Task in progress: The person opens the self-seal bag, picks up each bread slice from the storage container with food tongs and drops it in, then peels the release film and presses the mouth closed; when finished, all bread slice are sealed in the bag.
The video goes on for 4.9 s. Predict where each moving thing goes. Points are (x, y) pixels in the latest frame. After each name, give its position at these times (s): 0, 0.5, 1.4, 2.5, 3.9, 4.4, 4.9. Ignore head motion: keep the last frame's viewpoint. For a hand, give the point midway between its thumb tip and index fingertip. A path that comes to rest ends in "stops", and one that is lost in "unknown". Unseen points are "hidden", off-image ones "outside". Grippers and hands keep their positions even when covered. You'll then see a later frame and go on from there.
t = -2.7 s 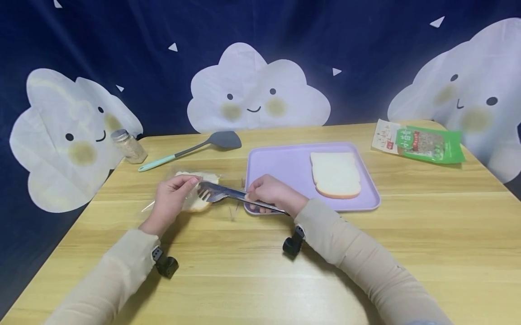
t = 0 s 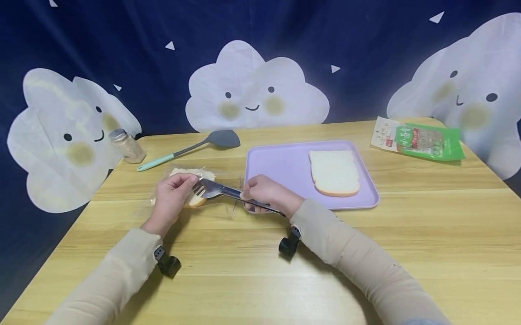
metal food tongs: (234, 195) (229, 196) (231, 195) (251, 182) (358, 165) (390, 166) (392, 168)
white bread slice: (190, 187) (182, 193) (174, 190) (186, 190) stops
left hand: (195, 178) (196, 174) (198, 178) (187, 169) (195, 172) stops
right hand: (238, 199) (235, 200) (233, 198) (256, 186) (364, 171) (395, 171) (396, 174)

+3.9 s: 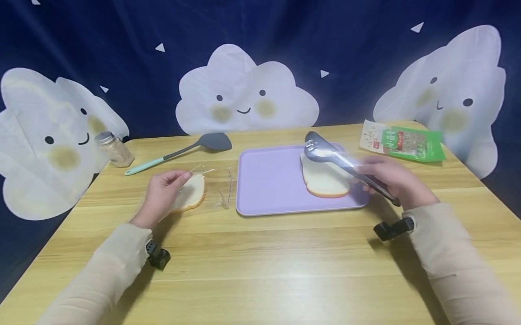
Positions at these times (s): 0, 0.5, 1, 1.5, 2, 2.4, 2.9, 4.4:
metal food tongs: (348, 166) (379, 166) (380, 168) (371, 166) (368, 164) (368, 169) (367, 179) (321, 170)
white bread slice: (326, 175) (326, 175) (326, 175) (326, 175) (324, 175) (324, 174) (314, 182) (280, 181)
right hand: (354, 172) (383, 171) (384, 174) (376, 173) (373, 171) (372, 172) (370, 186) (331, 178)

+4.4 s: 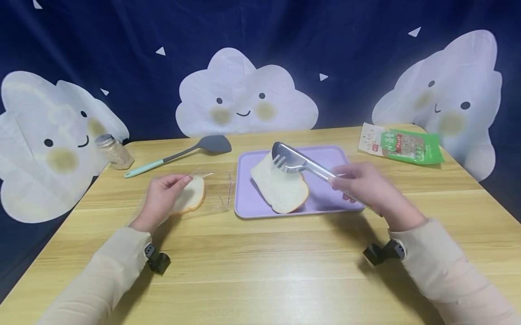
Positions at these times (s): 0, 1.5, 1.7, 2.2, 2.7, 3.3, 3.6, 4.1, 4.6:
metal food tongs: (321, 172) (326, 168) (323, 169) (323, 175) (327, 177) (329, 174) (328, 174) (297, 178) (275, 188)
white bread slice: (280, 183) (290, 163) (290, 163) (291, 163) (288, 165) (292, 160) (290, 159) (259, 167) (237, 179)
right hand: (330, 180) (334, 173) (332, 176) (330, 178) (334, 179) (336, 177) (337, 178) (308, 185) (285, 193)

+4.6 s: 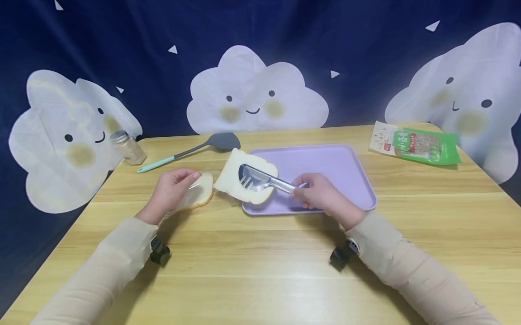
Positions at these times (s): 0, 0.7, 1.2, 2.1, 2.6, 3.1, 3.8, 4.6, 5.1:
metal food tongs: (282, 186) (283, 202) (278, 201) (267, 196) (265, 192) (253, 193) (246, 192) stops
white bread slice: (245, 177) (243, 195) (236, 197) (226, 197) (224, 193) (212, 196) (207, 194) stops
right hand: (293, 192) (291, 208) (284, 205) (275, 198) (272, 195) (260, 196) (254, 195) (254, 194) (249, 195)

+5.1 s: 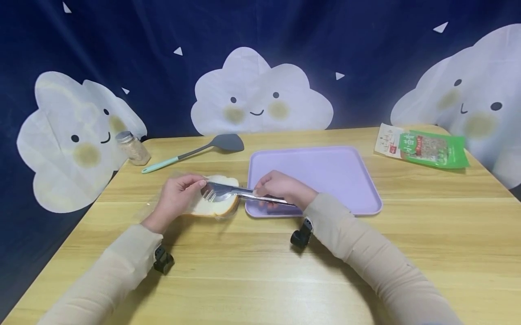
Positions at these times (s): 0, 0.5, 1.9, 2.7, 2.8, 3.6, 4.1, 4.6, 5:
metal food tongs: (246, 194) (244, 193) (246, 192) (242, 195) (242, 195) (260, 197) (253, 194) (246, 195) (243, 196)
white bread slice: (208, 196) (207, 195) (209, 193) (205, 196) (204, 196) (205, 196) (200, 192) (194, 193) (195, 197)
right hand: (253, 197) (251, 197) (252, 196) (249, 198) (249, 198) (268, 198) (262, 197) (253, 197) (254, 199)

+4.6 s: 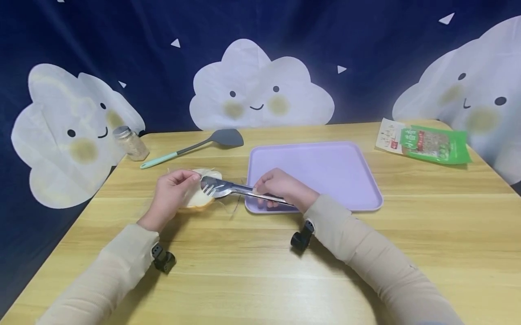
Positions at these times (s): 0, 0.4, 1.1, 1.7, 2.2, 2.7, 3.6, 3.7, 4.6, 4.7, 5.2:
metal food tongs: (245, 191) (243, 192) (236, 193) (233, 194) (235, 193) (252, 191) (290, 185) (295, 184) (341, 182) (348, 183) (378, 185)
white bread slice: (193, 190) (193, 193) (185, 195) (177, 194) stops
right hand: (253, 194) (254, 195) (247, 196) (243, 196) (245, 197) (261, 194) (298, 188) (303, 188) (347, 187) (354, 186) (384, 188)

